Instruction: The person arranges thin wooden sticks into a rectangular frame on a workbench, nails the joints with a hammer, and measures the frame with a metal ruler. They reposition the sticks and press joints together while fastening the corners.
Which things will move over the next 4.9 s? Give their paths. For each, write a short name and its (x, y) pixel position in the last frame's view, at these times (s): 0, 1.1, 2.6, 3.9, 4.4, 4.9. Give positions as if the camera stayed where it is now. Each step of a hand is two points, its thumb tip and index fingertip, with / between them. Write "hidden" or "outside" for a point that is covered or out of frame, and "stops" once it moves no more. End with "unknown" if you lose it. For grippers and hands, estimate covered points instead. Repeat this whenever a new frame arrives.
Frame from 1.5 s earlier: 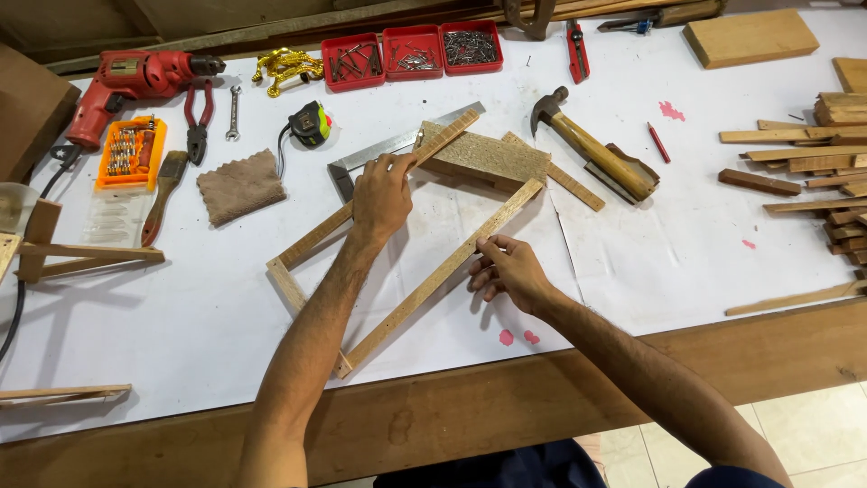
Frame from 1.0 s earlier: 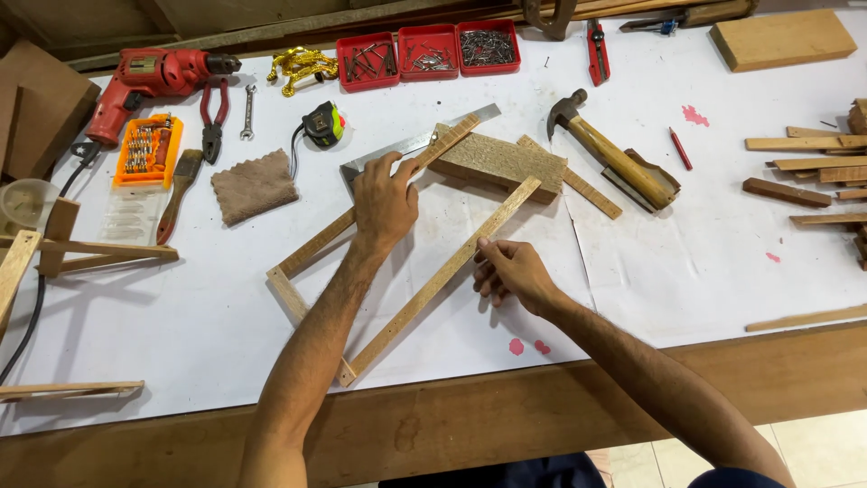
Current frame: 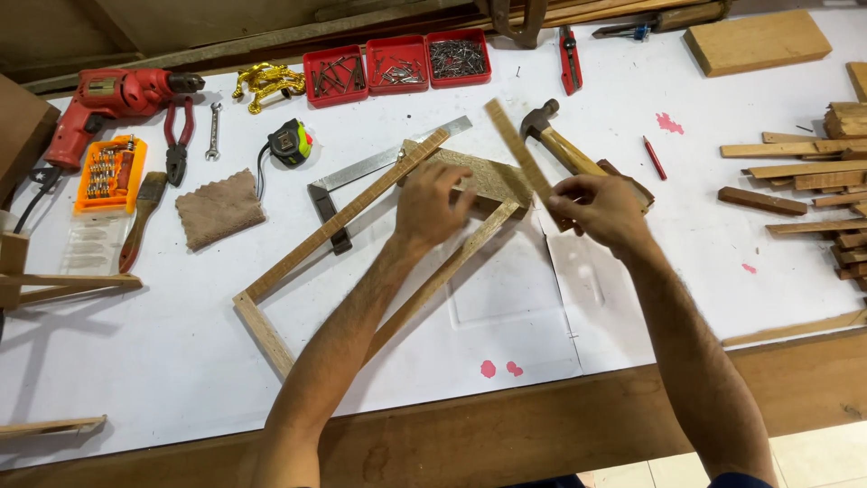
U-shaped wooden stick frame: (436, 282) (420, 313) (405, 292) (399, 298) (402, 288) (399, 295)
short flat wooden stick: (528, 163) (489, 140) (465, 135) stops
black and neon green tape measure: (290, 142) (290, 142) (261, 239) (345, 195) (445, 131) (467, 138)
left hand: (476, 192)/(469, 176) (376, 171)/(372, 158) (203, 280)/(206, 288) (305, 231)/(298, 215) (306, 226)/(297, 205) (313, 220)/(301, 199)
right hand: (552, 202)/(553, 199) (504, 162)/(513, 156) (248, 265)/(246, 252) (331, 216)/(332, 199) (432, 150)/(440, 136) (446, 152)/(461, 145)

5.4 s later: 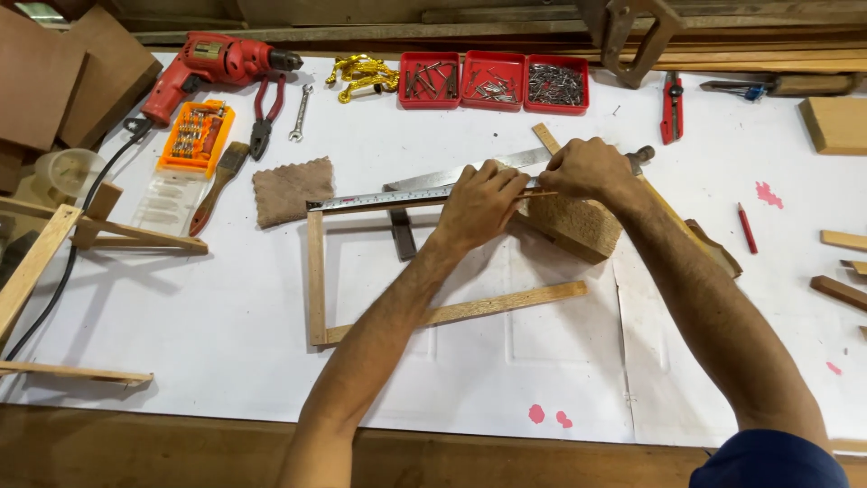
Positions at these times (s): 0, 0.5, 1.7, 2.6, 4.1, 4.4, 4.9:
U-shaped wooden stick frame: (458, 310) (452, 301) (452, 303) (447, 309) (439, 308) stops
black and neon green tape measure: (562, 178) (611, 173) (610, 175) (615, 184) (627, 293) (620, 294) (617, 298)
left hand: (521, 205)/(522, 177) (537, 194)/(536, 186) (535, 192)/(534, 183) (511, 202)/(513, 173) (546, 320)/(544, 286) (543, 312)/(537, 299) (546, 313)/(537, 299)
right hand: (540, 182)/(552, 180) (593, 182)/(595, 176) (591, 187)/(595, 181) (594, 192)/(597, 184) (609, 303)/(612, 292) (605, 303)/(608, 297) (604, 305)/(606, 296)

